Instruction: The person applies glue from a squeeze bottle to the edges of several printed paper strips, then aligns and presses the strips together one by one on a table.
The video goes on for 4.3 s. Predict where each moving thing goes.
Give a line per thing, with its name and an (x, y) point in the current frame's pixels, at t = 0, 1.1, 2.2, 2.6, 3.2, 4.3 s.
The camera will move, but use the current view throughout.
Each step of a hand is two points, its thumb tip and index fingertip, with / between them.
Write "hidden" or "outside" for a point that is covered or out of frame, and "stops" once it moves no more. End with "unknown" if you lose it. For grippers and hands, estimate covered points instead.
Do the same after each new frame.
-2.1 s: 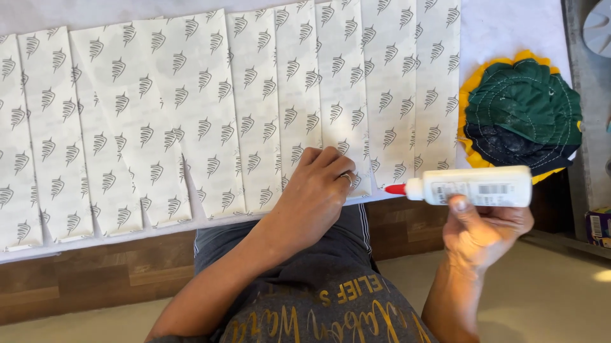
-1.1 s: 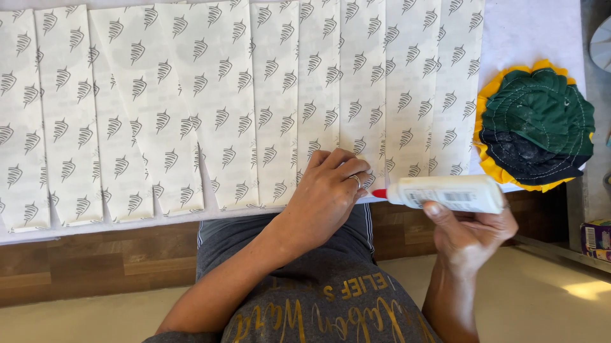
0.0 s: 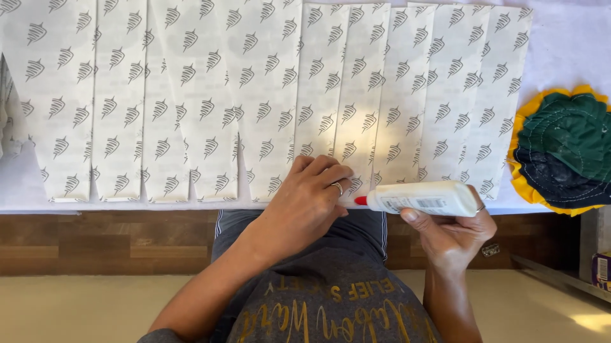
white glue bottle with red nozzle: (423, 199) (431, 200) (394, 196) (358, 199) (372, 194) (339, 192)
left hand: (342, 212)/(342, 191) (327, 188)/(344, 186) (304, 200)/(303, 186) (289, 187)/(302, 184) (270, 181)/(261, 191) (259, 187)/(266, 184)
right hand: (409, 211)/(433, 193) (418, 208)/(441, 198) (385, 207)/(406, 186) (346, 209)/(364, 188) (361, 204)/(382, 183) (325, 203)/(347, 181)

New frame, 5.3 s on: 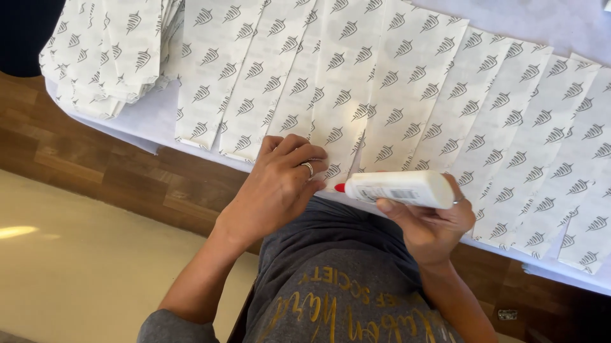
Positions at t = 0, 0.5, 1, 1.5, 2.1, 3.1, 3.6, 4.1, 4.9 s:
white glue bottle with red nozzle: (399, 189) (387, 185) (361, 180) (402, 182) (305, 155) (349, 169) (293, 136) (258, 131) (270, 135)
left hand: (326, 182)/(321, 172) (320, 191)/(317, 176) (310, 166)/(320, 174) (278, 149)/(283, 141) (269, 184)/(266, 157) (261, 153)/(272, 152) (236, 143)/(229, 141) (223, 162)/(230, 141) (213, 135)/(228, 141)
right hand: (389, 204)/(414, 186) (375, 199)/(399, 183) (381, 201)/(405, 183) (387, 190)/(416, 173) (304, 173)/(323, 155) (348, 184)/(370, 164) (289, 153)/(306, 132) (255, 151)/(269, 127) (283, 155)/(300, 132)

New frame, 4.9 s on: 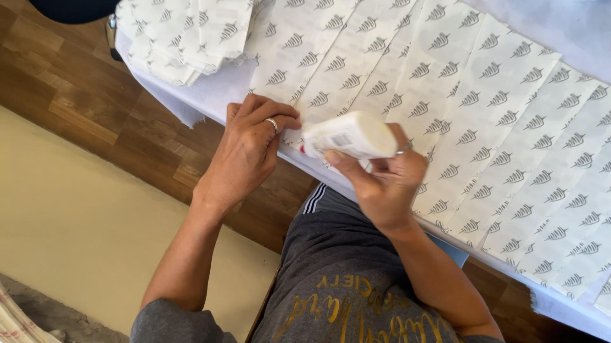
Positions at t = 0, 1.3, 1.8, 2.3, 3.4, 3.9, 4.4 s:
white glue bottle with red nozzle: (348, 137) (313, 116) (272, 98) (350, 123) outside stops
left hand: (280, 126)/(294, 135) (248, 130)/(252, 108) (231, 112)/(243, 109) (234, 110)/(260, 107) (238, 127)/(273, 90) (239, 131)/(267, 95) (259, 162)/(291, 211)
right hand: (350, 158)/(373, 139) (292, 133)/(315, 113) (253, 118)/(276, 97) (335, 143)/(360, 108) unknown

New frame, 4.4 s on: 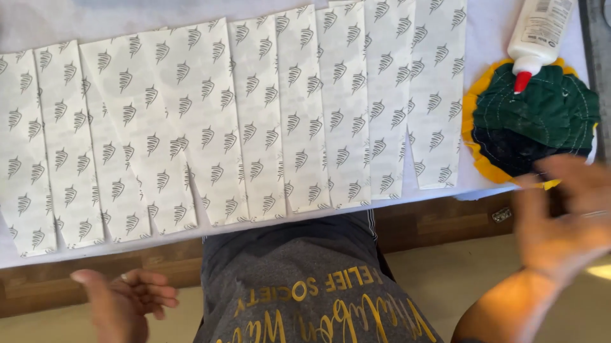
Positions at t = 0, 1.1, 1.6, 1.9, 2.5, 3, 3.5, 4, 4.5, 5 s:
left hand: (82, 269)/(164, 279) (362, 196)/(372, 180) (386, 195)/(402, 185) (389, 195)/(419, 183) (391, 193)/(428, 185) (446, 196)/(453, 188) (431, 192)/(452, 179) (427, 190)/(419, 196) (424, 188)/(421, 200) (431, 182)/(430, 182)
right hand: (503, 182)/(512, 177) (392, 208)/(395, 195) (447, 198)/(459, 180) (450, 196)/(461, 178) (453, 190)/(462, 176) (458, 192)/(469, 174) (459, 192)/(472, 173) (470, 187)/(464, 184) (461, 190)/(467, 188) (451, 179)/(478, 172)

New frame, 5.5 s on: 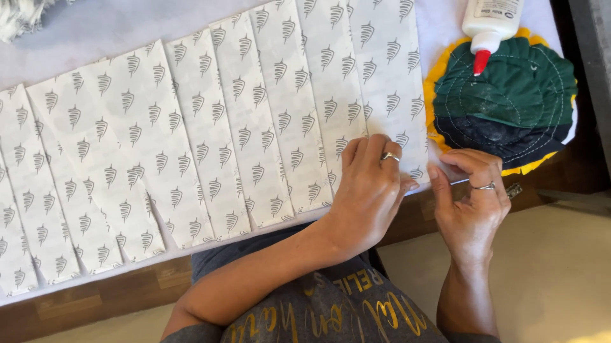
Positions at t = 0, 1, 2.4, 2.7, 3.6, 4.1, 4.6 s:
left hand: (409, 177)/(396, 164) (397, 174)/(395, 162) (378, 178)/(397, 167) (411, 176)/(403, 163) (336, 197)/(348, 189) (345, 198)/(339, 194) (349, 204)/(346, 200)
right hand: (435, 162)/(445, 158) (425, 156)/(442, 148) (433, 159)/(434, 153) (435, 159)/(434, 154) (372, 199)/(370, 185) (375, 195)/(371, 183) (378, 188)/(376, 196)

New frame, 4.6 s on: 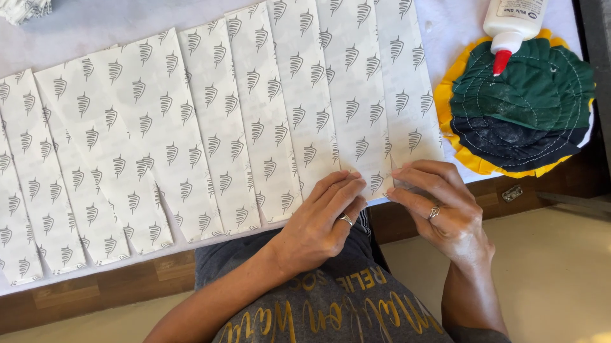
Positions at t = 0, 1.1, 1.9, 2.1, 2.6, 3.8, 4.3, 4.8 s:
left hand: (364, 202)/(361, 197) (352, 190)/(354, 197) (357, 197)/(363, 195) (324, 212)/(327, 203) (310, 208)/(312, 207) (313, 206)/(308, 206) (316, 205)/(309, 209) (323, 202)/(317, 200)
right hand: (395, 186)/(392, 194) (395, 177)/(390, 178) (394, 175)/(394, 175) (368, 191)/(366, 191) (334, 200)/(331, 198) (342, 200)/(344, 204) (330, 199)/(343, 192) (341, 194)/(342, 192)

